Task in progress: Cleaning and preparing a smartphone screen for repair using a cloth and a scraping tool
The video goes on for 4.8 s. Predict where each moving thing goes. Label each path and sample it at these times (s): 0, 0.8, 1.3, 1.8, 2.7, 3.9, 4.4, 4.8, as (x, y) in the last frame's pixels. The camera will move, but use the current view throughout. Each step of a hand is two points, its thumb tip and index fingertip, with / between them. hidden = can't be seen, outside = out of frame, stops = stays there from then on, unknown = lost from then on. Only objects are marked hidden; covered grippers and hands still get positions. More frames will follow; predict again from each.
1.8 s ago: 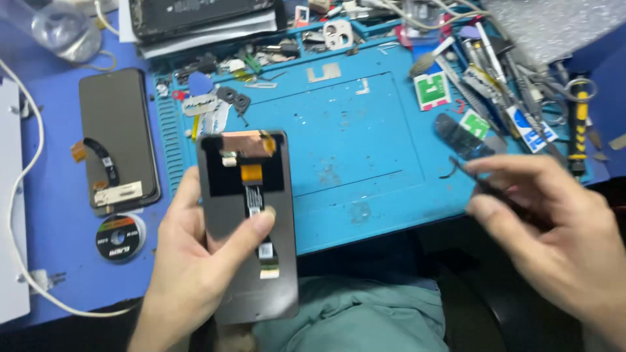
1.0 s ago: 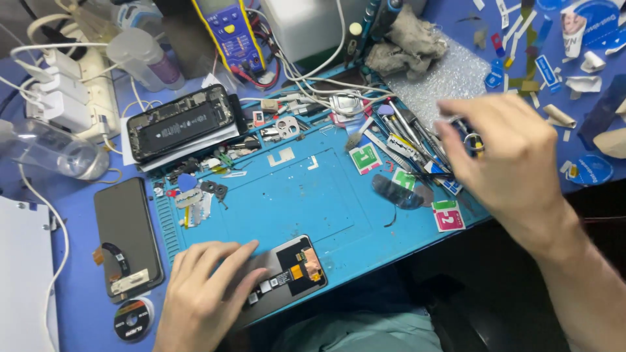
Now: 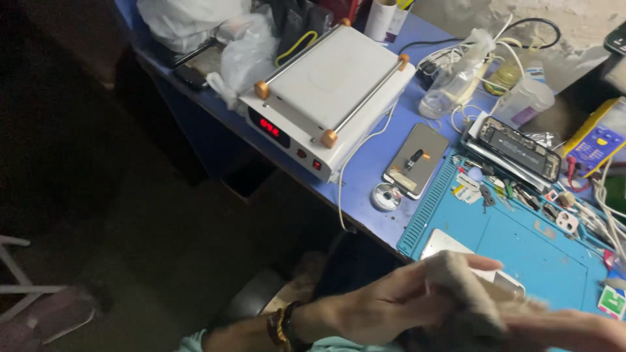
frayed grey cloth: (468, 298) (278, 255) (252, 260) (252, 280) (251, 260) (297, 295) (310, 296) (356, 284)
clear spray bottle: (452, 80) (452, 82) (464, 232) (308, 333) (306, 305) (441, 63) (446, 74) (450, 82)
left hand: (450, 299)/(486, 269) (282, 276)/(249, 294) (216, 247)/(213, 275) (224, 296)/(224, 333) (221, 267)/(220, 302) (291, 285)/(297, 276) (305, 287)/(312, 279) (368, 289)/(371, 270)
right hand: (487, 315)/(471, 298) (463, 57)/(478, 42) (442, 216)/(458, 157) (304, 334)/(293, 314) (306, 287)/(296, 291) (456, 34)/(446, 49) unknown

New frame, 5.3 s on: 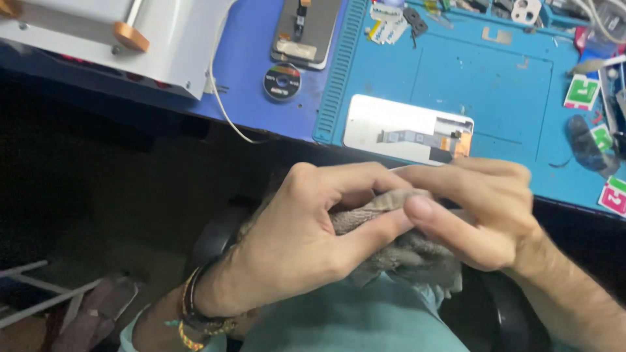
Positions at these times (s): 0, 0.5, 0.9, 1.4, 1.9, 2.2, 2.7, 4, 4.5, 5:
smartphone screen with silver back and flex cable: (409, 131) (409, 131) (409, 131) (419, 135) (416, 144) (424, 138) (451, 105) (512, 55) (511, 51) (501, 79)
frayed grey cloth: (401, 240) (461, 234) (562, 269) (590, 245) (581, 188) (508, 176) (569, 189) (589, 196) (579, 195) (561, 184)
left hand: (417, 218)/(418, 213) (506, 178)/(499, 174) (489, 244)/(484, 235) (444, 184)/(443, 103) (438, 191)/(459, 112) (454, 127)/(500, 106) (424, 107)/(394, 90) (538, 74)/(510, 46) (538, 76)/(506, 50) (527, 65)/(505, 48)
right hand: (412, 211)/(414, 177) (493, 209)/(480, 212) (592, 256)/(546, 248) (560, 213)/(546, 209) (548, 155)/(521, 143) (483, 155)/(466, 142) (534, 148)/(514, 144) (541, 153)/(519, 160) (530, 155)/(520, 158) (523, 146)/(521, 142)

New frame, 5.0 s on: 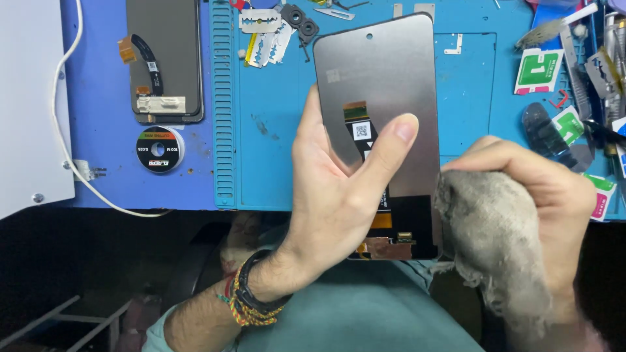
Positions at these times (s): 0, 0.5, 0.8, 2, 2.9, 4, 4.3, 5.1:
smartphone screen with silver back and flex cable: (379, 137) (348, 120) (364, 141) (395, 205) (374, 179) (396, 184) (398, 185) (373, 165)
frayed grey cloth: (491, 240) (473, 260) (474, 248) (504, 188) (464, 233) (501, 194) (506, 197) (490, 231)
left hand: (404, 121)/(381, 84) (377, 103)/(353, 69) (398, 126)/(375, 89) (420, 182)/(405, 122) (417, 177)/(400, 119) (431, 169)/(415, 112) (429, 171)/(412, 116) (403, 139)/(388, 96)
right hand: (445, 186)/(443, 181) (432, 207)/(430, 199) (441, 188)/(439, 187) (447, 156)/(457, 145) (445, 187)/(448, 162) (464, 143)/(466, 130) (465, 127)/(467, 130) (439, 177)/(441, 178)

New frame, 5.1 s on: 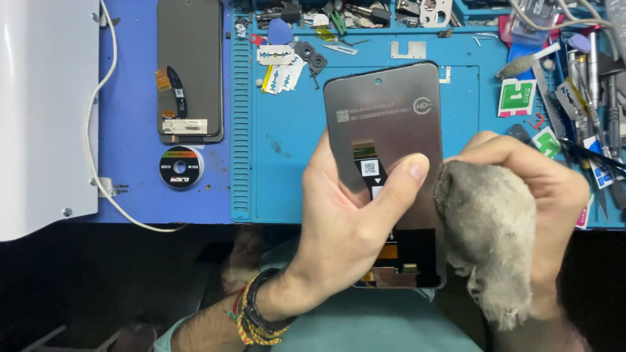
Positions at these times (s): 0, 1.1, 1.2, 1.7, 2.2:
smartphone screen with silver back and flex cable: (385, 176) (389, 190) (340, 138) (372, 157) (398, 220)
frayed grey cloth: (487, 235) (482, 205) (449, 256) (475, 207) (508, 193)
left hand: (411, 153)/(396, 119) (414, 174)/(398, 144) (377, 127)/(364, 102) (396, 137)/(383, 113) (425, 212)/(409, 173)
right hand: (440, 188)/(442, 189) (439, 163)/(442, 157) (417, 205)/(419, 203) (442, 179)/(430, 170) (462, 142)/(464, 140)

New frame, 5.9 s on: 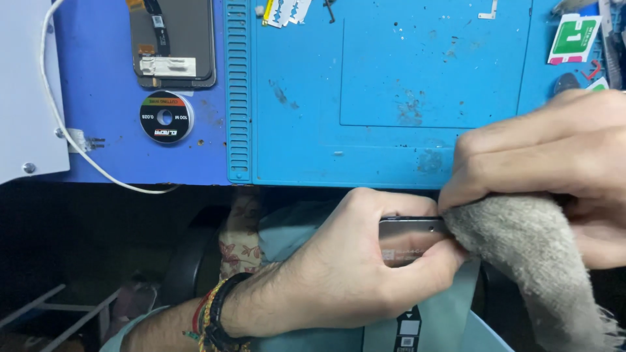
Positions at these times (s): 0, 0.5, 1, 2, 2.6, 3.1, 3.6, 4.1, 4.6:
smartphone screen with silver back and flex cable: (421, 293) (414, 297) (421, 297) (423, 297) (414, 293) (410, 294) (420, 302) (418, 307) (425, 311)
frayed grey cloth: hidden hidden (527, 258) (524, 252) (541, 251) (513, 250) (526, 258) (520, 264) (543, 272)
left hand: (459, 250)/(415, 269) (452, 253)/(393, 267) (453, 256)/(397, 270) (455, 248)/(404, 267) (448, 249)/(392, 263) (437, 252)/(389, 268) (449, 261)/(394, 276) (445, 262)/(388, 276) (453, 266)/(394, 285)

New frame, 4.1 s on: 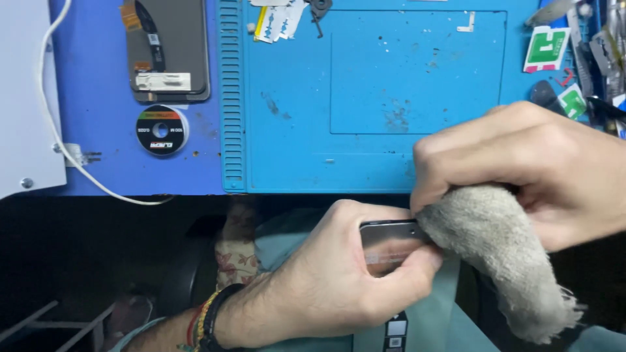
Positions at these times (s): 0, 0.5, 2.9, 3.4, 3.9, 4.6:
smartphone screen with silver back and flex cable: (407, 295) (414, 299) (407, 274) (406, 272) (404, 268) (405, 259)
frayed grey cloth: (499, 249) (520, 256) hidden hidden outside hidden
left hand: (432, 252)/(378, 267) (439, 256)/(384, 275) (436, 209)/(439, 224) (423, 220)/(403, 208) (405, 220)/(441, 243) (435, 243)/(458, 247)

